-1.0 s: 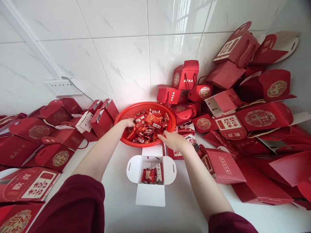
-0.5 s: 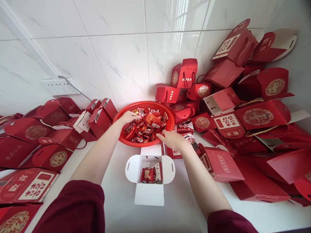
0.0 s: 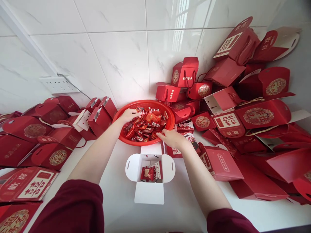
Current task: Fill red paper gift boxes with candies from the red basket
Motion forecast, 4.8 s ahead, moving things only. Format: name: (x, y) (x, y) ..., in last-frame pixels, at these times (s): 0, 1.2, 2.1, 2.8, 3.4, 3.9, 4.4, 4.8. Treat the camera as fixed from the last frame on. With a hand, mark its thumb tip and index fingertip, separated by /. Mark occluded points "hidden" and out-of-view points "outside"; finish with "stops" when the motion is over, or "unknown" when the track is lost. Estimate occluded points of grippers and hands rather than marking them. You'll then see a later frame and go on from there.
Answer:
red gift box with red cord handles: (150, 171) (150, 171) (158, 181) (157, 177) (153, 181) (139, 183) (83, 177) (38, 129)
left hand: (142, 114)/(140, 117) (131, 147)/(140, 142) (143, 180)/(147, 160) (145, 179)/(151, 174) (145, 180)/(154, 167) (143, 190)/(140, 168) (89, 173)/(80, 161) (26, 126)/(5, 118)
right hand: (158, 133)/(163, 137) (163, 136)/(166, 136) (168, 198)/(162, 186) (160, 175)/(156, 161) (160, 171)/(153, 171) (156, 180)/(150, 169) (158, 175)/(155, 162) (158, 173)/(155, 162)

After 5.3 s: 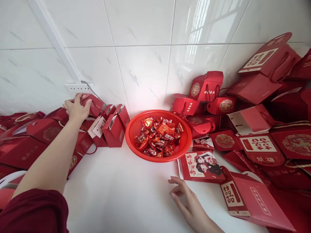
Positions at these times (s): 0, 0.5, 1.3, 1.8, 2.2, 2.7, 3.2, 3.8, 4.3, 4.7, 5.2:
red gift box with red cord handles: (91, 105) (91, 111) stops
red gift box with gold rope handles: (294, 142) (294, 142) (294, 142) (294, 142) (294, 142) (294, 142) (294, 142) (294, 142) (294, 142) (294, 142) outside
left hand: (93, 100)/(79, 98) (99, 107)/(90, 105) (113, 116)/(113, 110) unknown
right hand: (176, 194)/(172, 180) (175, 192)/(172, 179) (176, 192)/(171, 179) (177, 194)/(172, 182) (183, 194)/(175, 183) (184, 180)/(178, 174) (182, 179)/(176, 174) (181, 180)/(176, 175) (210, 153)/(207, 147) outside outside

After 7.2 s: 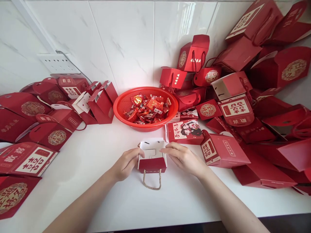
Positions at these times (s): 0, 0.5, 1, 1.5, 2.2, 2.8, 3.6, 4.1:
red gift box with gold rope handles: (152, 159) (154, 155) (153, 157) (150, 165) (150, 159) (149, 153) (146, 157) (149, 158)
left hand: (138, 156)/(142, 160) (146, 172)/(142, 162) (148, 167)/(145, 149) (148, 180)/(147, 144) (149, 176)/(139, 138) (147, 170)/(138, 133) (143, 176)/(137, 137) (148, 174)/(144, 140)
right hand: (170, 154)/(159, 153) (161, 170)/(158, 148) (160, 176)/(157, 140) (157, 185)/(156, 142) (153, 178)/(162, 134) (152, 172)/(162, 134) (147, 175)/(158, 138) (151, 174)/(161, 138)

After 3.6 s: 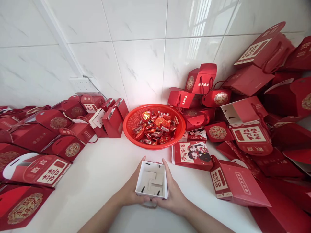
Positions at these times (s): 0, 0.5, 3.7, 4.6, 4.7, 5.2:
red gift box with gold rope handles: (152, 181) (154, 181) (155, 175) stops
left hand: (148, 204)/(145, 158) (153, 203)/(151, 162) (138, 174)/(140, 151) unknown

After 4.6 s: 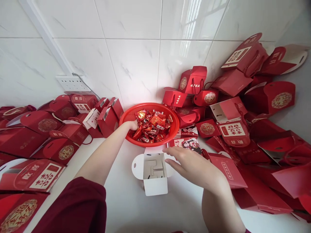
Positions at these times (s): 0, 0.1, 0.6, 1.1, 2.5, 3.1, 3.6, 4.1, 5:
dark red candy packet: hidden hidden (136, 122) (159, 173) stops
orange-red candy packet: hidden hidden hidden hidden hidden (150, 129) (156, 121) (152, 179) (152, 179)
right hand: (168, 160)/(162, 155) (169, 158)/(164, 153) (175, 158)/(170, 154) (172, 144)/(167, 144) (153, 138)/(149, 136) (151, 131)/(148, 131) (159, 124)/(155, 125) unknown

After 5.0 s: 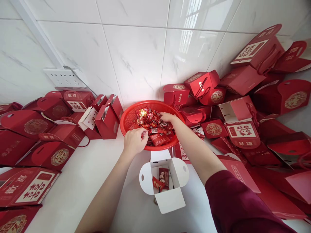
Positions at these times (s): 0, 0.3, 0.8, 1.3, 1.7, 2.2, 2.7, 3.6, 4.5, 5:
red gift box with gold rope handles: (164, 179) (164, 179) (164, 179) (164, 179) (164, 179) (164, 179) (164, 179) (164, 179) (164, 179) (161, 186)
left hand: (146, 133)/(147, 133) (147, 133)/(148, 134) (147, 133)/(147, 134) (147, 133)/(147, 134) (147, 133)/(148, 133) (147, 133)/(148, 133) (147, 133)/(148, 134) (144, 133)/(146, 133) (137, 164)/(141, 158) (135, 198)/(140, 156)
right hand: (156, 120)/(157, 119) (155, 125)/(150, 126) (154, 125)/(155, 125) (155, 130)/(156, 130) (153, 130)/(153, 128) (151, 131)/(148, 123) (152, 126)/(153, 125) (151, 127)/(156, 131) (186, 168)/(185, 167) (192, 208)/(171, 161)

